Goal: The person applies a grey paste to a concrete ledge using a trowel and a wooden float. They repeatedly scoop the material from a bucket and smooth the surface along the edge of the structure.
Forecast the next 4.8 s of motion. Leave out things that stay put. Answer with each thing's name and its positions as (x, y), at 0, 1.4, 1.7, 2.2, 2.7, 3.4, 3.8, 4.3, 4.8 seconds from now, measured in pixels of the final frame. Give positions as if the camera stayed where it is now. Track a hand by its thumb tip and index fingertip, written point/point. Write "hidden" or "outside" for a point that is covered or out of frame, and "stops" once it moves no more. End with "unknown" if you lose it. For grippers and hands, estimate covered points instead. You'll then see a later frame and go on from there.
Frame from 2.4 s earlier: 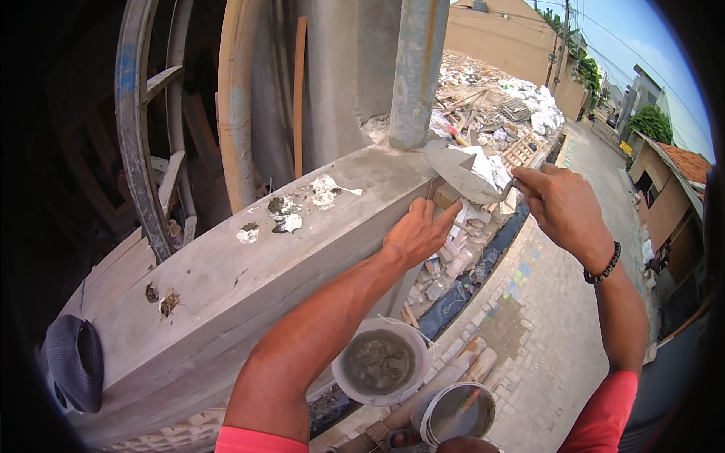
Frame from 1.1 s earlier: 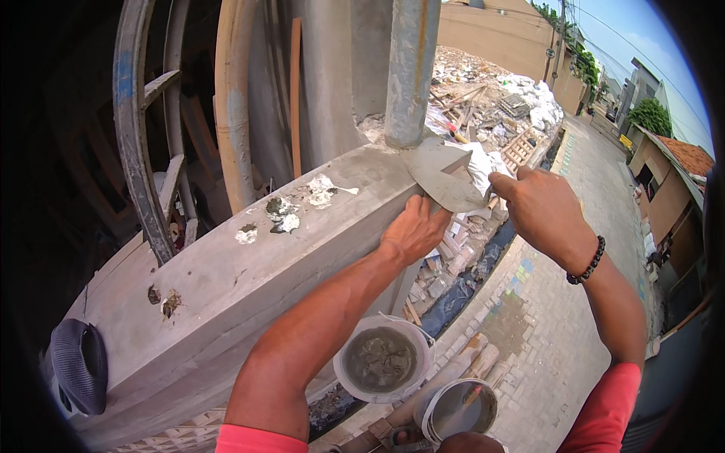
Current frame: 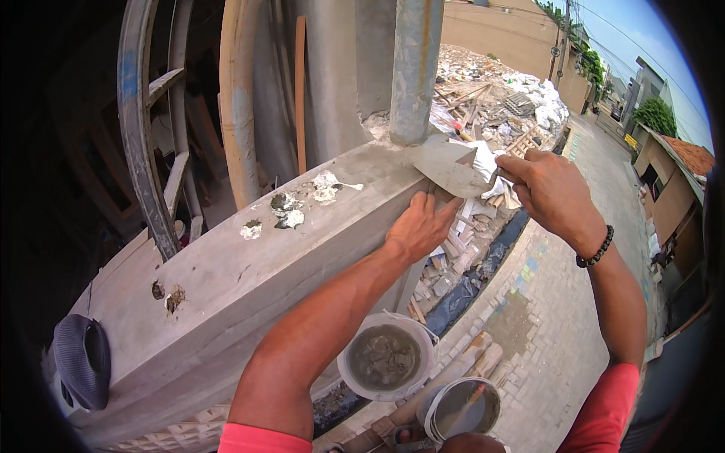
metal trowel with wooden handle: (462, 178) (475, 158) (498, 165) (475, 162) (466, 158) (508, 158) (468, 158) (461, 161) (449, 170)
wooden float: (444, 197) (455, 184) (457, 182) (452, 186) (452, 186) (455, 182) (452, 187) (450, 188) (449, 196)
right hand: (521, 181)/(505, 167) (520, 158)/(511, 155) (544, 171)/(536, 166) (531, 168)/(519, 158) (506, 159)/(504, 158) (552, 170)/(542, 156) (516, 166)/(511, 160) (510, 168)/(510, 167) (497, 178)/(487, 170)

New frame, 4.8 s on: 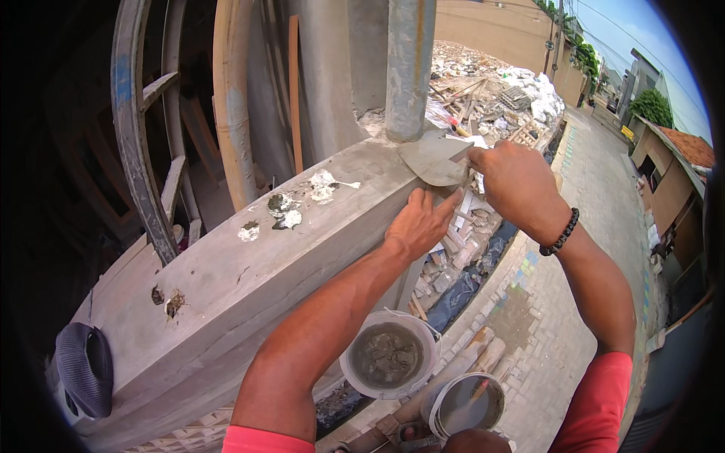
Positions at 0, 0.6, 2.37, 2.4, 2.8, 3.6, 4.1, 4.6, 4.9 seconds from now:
metal trowel with wooden handle: (444, 165) (471, 161) (450, 169) (456, 165) (481, 153) (464, 160) (525, 158) (501, 291) (436, 357)
wooden float: (444, 191) (448, 182) (437, 194) (439, 190) (448, 178) (444, 182) (443, 174) (446, 175) hidden
left hand: (435, 220)/(446, 202) (433, 220)/(443, 204) (431, 220)/(442, 203) (431, 220)/(441, 204) (428, 219)/(440, 204) (428, 219)/(440, 205) (418, 214)/(438, 198) (418, 211)/(443, 195) (428, 207)/(441, 190)
right hand: (492, 172)/(482, 164) (521, 170)/(508, 156) (507, 171)/(491, 159) (508, 169)/(492, 158) (522, 159)/(514, 155) (510, 161)/(500, 154) (554, 161)/(551, 159) (538, 297)/(536, 283) (472, 343)/(469, 335)

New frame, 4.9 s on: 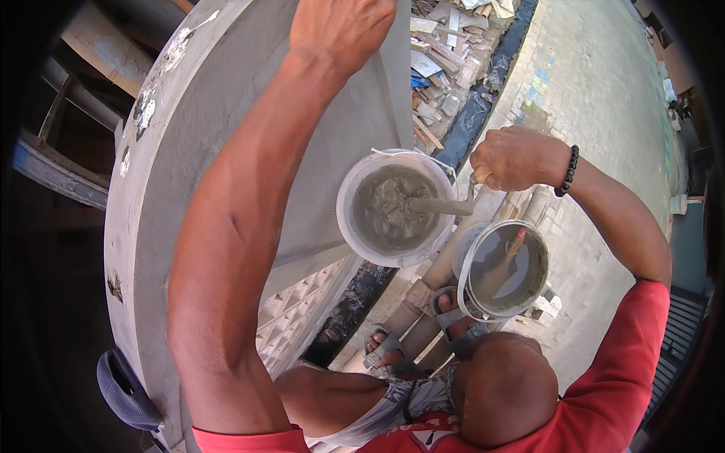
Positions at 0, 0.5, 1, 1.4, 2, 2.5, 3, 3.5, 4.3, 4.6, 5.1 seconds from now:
metal trowel with wooden handle: (451, 205) (401, 224) (401, 229) (394, 224) outside outside outside outside outside outside outside
left hand: (365, 3)/outside (366, 4)/outside (368, 4)/outside (375, 3)/outside (372, 22)/outside (378, 20)/outside stops
right hand: (494, 181)/(489, 170) (422, 201)/(419, 195) (432, 215)/(442, 207) (432, 209)/(437, 206) outside outside outside outside outside unknown

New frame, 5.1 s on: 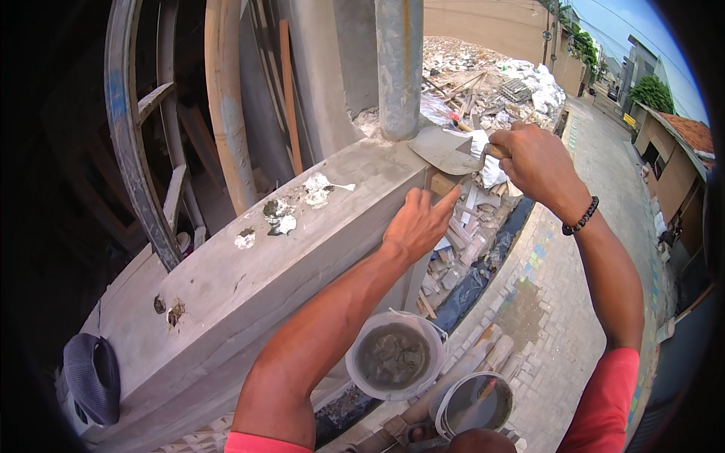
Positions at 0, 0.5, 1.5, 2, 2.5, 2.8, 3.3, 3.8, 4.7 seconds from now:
metal trowel with wooden handle: (452, 155) (454, 178) (479, 158) (472, 156) (460, 149) (440, 177) (483, 155) (442, 157) (511, 308)
right hand: (506, 153)/(502, 147) (525, 180)/(514, 164) (533, 161)/(528, 153) (534, 164)/(527, 156) (509, 148)/(507, 144) (500, 180)/(495, 170) (537, 159)/(534, 152) (495, 157)/(490, 148) (550, 312)/(551, 295)

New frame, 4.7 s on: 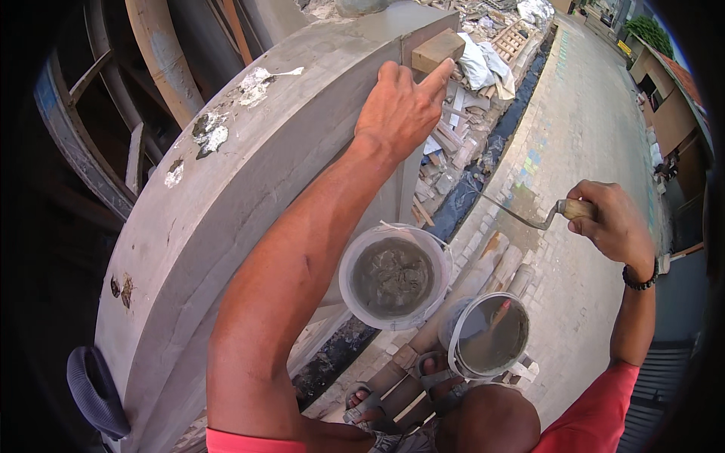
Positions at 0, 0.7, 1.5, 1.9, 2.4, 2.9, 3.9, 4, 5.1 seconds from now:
metal trowel with wooden handle: (527, 216) (401, 288) (396, 289) (395, 294) (475, 238) (514, 195) (375, 15) (372, 15) (427, 16)
left hand: (415, 102)/(427, 85) (421, 95)/(419, 86) (421, 95)/(423, 84) (420, 105)/(429, 87) (419, 105)/(428, 87) (419, 105)/(430, 86) (431, 110)/(431, 98) stops
right hand: (573, 224)/(574, 204) (426, 266)/(424, 263) (414, 270)/(415, 265) (420, 274)/(431, 269) (508, 246)/(499, 249) (550, 226)/(525, 229) (450, 5)/outside (443, 6)/outside (527, 22)/(513, 4)

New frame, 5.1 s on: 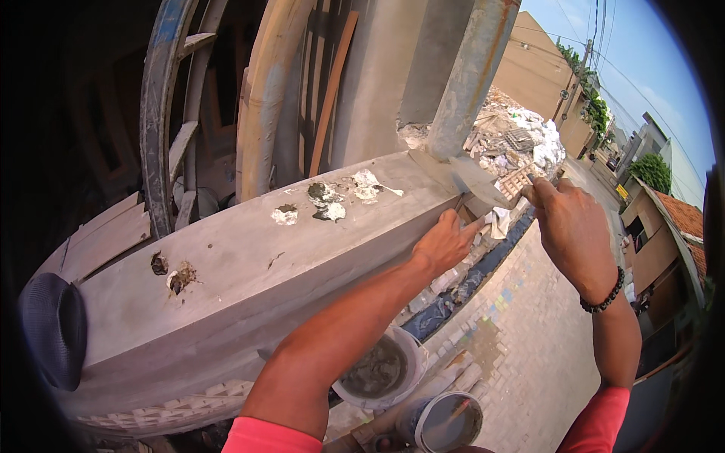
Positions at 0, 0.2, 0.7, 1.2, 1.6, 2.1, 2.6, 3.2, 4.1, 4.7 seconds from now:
metal trowel with wooden handle: (489, 191) (458, 173) (444, 174) (477, 212) (458, 180) (480, 196) (494, 197) (445, 171) (477, 187) (444, 180)
right hand: (543, 212)/(540, 197) (514, 189)/(512, 181) (488, 187)/(491, 181) (539, 222)/(539, 215) (508, 202)/(506, 187) (529, 217)/(524, 203) (547, 222)/(543, 203) (492, 180)/(491, 172) (526, 199)/(523, 180) (499, 194)/(497, 184)

